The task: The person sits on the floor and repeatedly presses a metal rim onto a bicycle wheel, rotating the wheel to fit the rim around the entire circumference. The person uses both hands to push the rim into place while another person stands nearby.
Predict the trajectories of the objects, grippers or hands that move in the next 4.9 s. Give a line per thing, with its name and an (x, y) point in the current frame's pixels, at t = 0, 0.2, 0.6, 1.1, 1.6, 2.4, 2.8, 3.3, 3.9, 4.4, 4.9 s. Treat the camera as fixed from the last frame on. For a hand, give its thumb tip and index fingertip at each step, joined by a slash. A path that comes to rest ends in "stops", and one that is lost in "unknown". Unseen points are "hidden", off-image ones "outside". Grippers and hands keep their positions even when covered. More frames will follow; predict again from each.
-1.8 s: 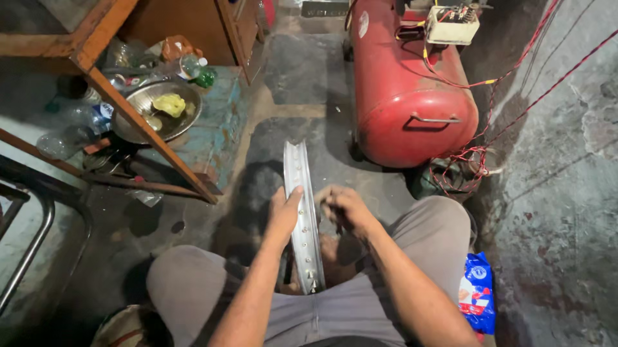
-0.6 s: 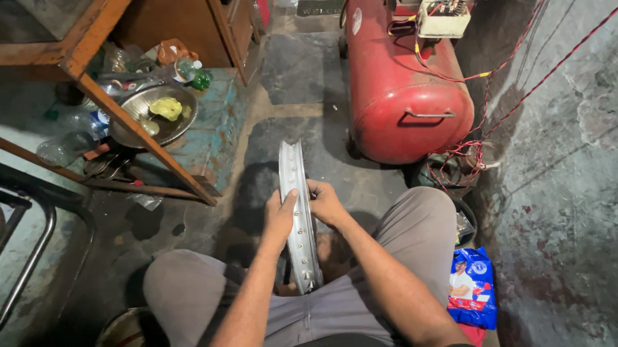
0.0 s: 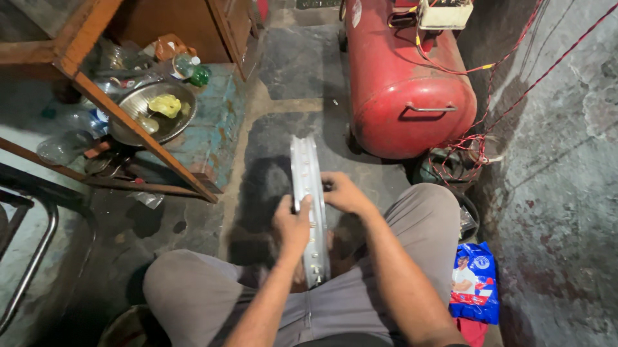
silver spoked metal wheel: (309, 210) (329, 207) (340, 204) (340, 207) (339, 206) (338, 206) (339, 207) (339, 207) (298, 195) (300, 209) (300, 211)
left hand: (308, 197)/(301, 200) (336, 198)/(337, 202) (351, 204)/(357, 197) (346, 204)/(352, 197) (350, 218)/(354, 196) (340, 229)/(342, 211) (337, 243)/(347, 234) (335, 230)/(341, 227) (293, 193)/(293, 188) stops
right hand: (313, 198)/(308, 187) (349, 179)/(346, 178) (358, 164)/(362, 169) (354, 164)/(359, 172) (354, 163)/(357, 170) (354, 162)/(356, 167) (353, 165)/(354, 170) (351, 164)/(353, 170) (312, 252)/(319, 245) (319, 199)/(317, 215) (297, 205)/(294, 195)

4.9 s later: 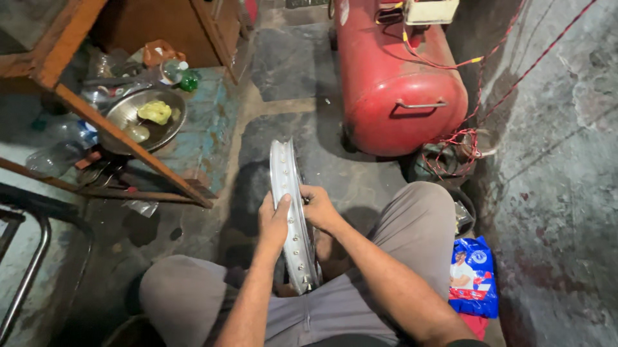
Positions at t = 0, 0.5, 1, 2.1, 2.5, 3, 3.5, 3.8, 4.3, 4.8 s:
silver spoked metal wheel: (293, 214) (291, 214) (325, 207) (335, 205) stops
left hand: (287, 197)/(288, 189) (287, 199)/(288, 192) (316, 209)/(333, 209) (339, 210)/(342, 201) (342, 228)/(352, 213) (346, 224)/(353, 220) (341, 230)/(343, 213) (332, 247)/(347, 232) (333, 246)/(344, 239) (333, 234)/(341, 237)
right hand: (289, 208)/(286, 197) (289, 211)/(283, 199) (331, 162)/(341, 154) (351, 163)/(357, 155) stops

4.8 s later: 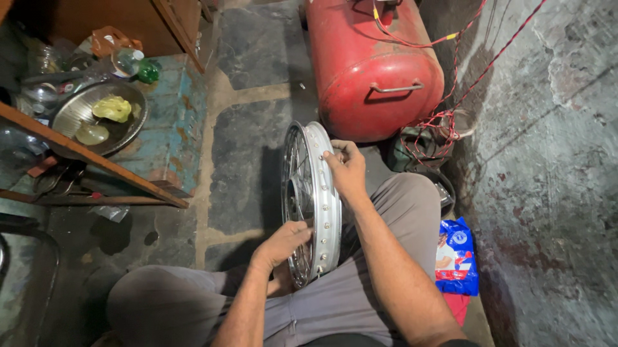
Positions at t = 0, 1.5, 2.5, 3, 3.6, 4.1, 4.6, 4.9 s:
silver spoked metal wheel: (312, 201) (265, 214) (266, 214) (293, 206) (311, 200) stops
left hand: (312, 230)/(321, 232) (258, 194)/(263, 190) (259, 204)/(259, 196) (293, 212)/(292, 207) (320, 202)/(328, 192) (319, 198)/(329, 195) (327, 218)/(336, 209) (327, 215)/(335, 206)
right hand: (325, 154)/(330, 146) (267, 205)/(259, 197) (261, 209)/(259, 200) (297, 166)/(304, 164) (326, 157)/(329, 161) stops

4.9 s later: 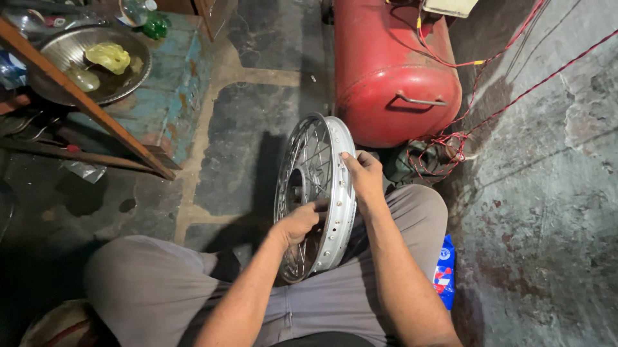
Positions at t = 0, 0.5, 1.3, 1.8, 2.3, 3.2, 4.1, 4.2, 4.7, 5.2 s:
silver spoked metal wheel: (316, 198) (315, 197) (318, 198) (318, 197) (299, 185) (280, 205) (280, 205) (283, 203) (319, 198) (320, 198)
left hand: (333, 214)/(340, 207) (336, 211)/(340, 204) (317, 237)/(332, 226) (316, 228)/(320, 226) (297, 204)/(296, 198) (279, 179)/(279, 171) (283, 200)/(275, 186) (286, 205)/(277, 195) (328, 203)/(337, 197) (330, 198)/(337, 194)
right hand: (344, 155)/(343, 161) (344, 153)/(342, 159) (343, 154)/(342, 159) (339, 158)/(339, 160) (308, 192)/(307, 191) (284, 197)/(278, 188) (281, 198)/(275, 185) (296, 187)/(292, 182) (345, 153)/(345, 154) (345, 155)/(343, 159)

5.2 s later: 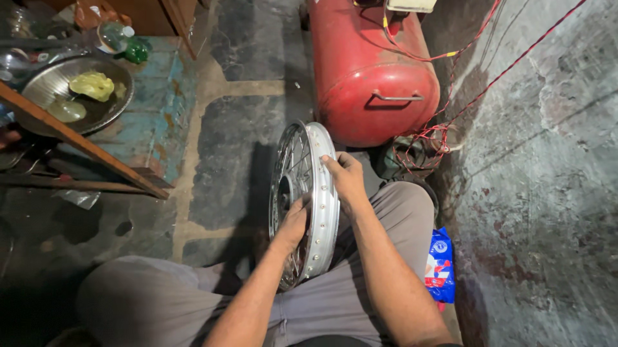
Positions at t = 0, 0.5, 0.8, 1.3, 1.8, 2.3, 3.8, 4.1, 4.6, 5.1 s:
silver spoked metal wheel: (305, 202) (303, 203) (303, 203) (304, 203) (301, 203) (298, 204) (260, 212) stops
left hand: (315, 202)/(323, 197) (311, 204)/(317, 195) (309, 211)/(313, 204) (313, 218)/(324, 213) (315, 219)/(323, 213) (294, 212)/(309, 209) (259, 210)/(259, 207) (257, 200)/(242, 198) (255, 199)/(251, 198) (255, 199)/(253, 204)
right hand: (325, 158)/(324, 162) (320, 157)/(320, 161) (321, 157)/(320, 160) (320, 159)/(319, 161) (318, 160)/(317, 160) (326, 156)/(317, 164) (261, 213)/(259, 202) (271, 212)/(274, 203) (262, 226)/(256, 217) (260, 225)/(258, 216)

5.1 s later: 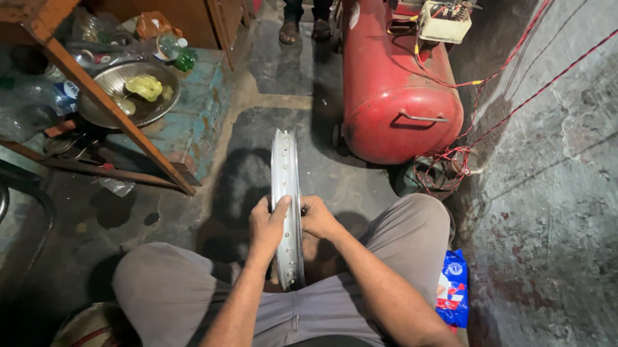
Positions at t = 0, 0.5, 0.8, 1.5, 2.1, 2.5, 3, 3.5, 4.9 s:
silver spoked metal wheel: (287, 209) (291, 211) (284, 207) (287, 209) (289, 211) (307, 208) (327, 208) (323, 208) (313, 201)
left hand: (286, 198)/(283, 203) (290, 215)/(287, 213) (284, 208)/(278, 207) (286, 210)/(281, 208) (288, 218)/(280, 211) (298, 199)/(308, 199) (336, 208)/(343, 202) (329, 208)/(336, 205) (327, 224)/(326, 218)
right hand: (286, 224)/(284, 215) (288, 216)/(287, 209) (291, 219)/(288, 210) (289, 226)/(283, 215) (289, 214)/(286, 200) (329, 169)/(330, 171) (351, 167)/(350, 171) (344, 169)/(344, 173) (418, 201)/(416, 207)

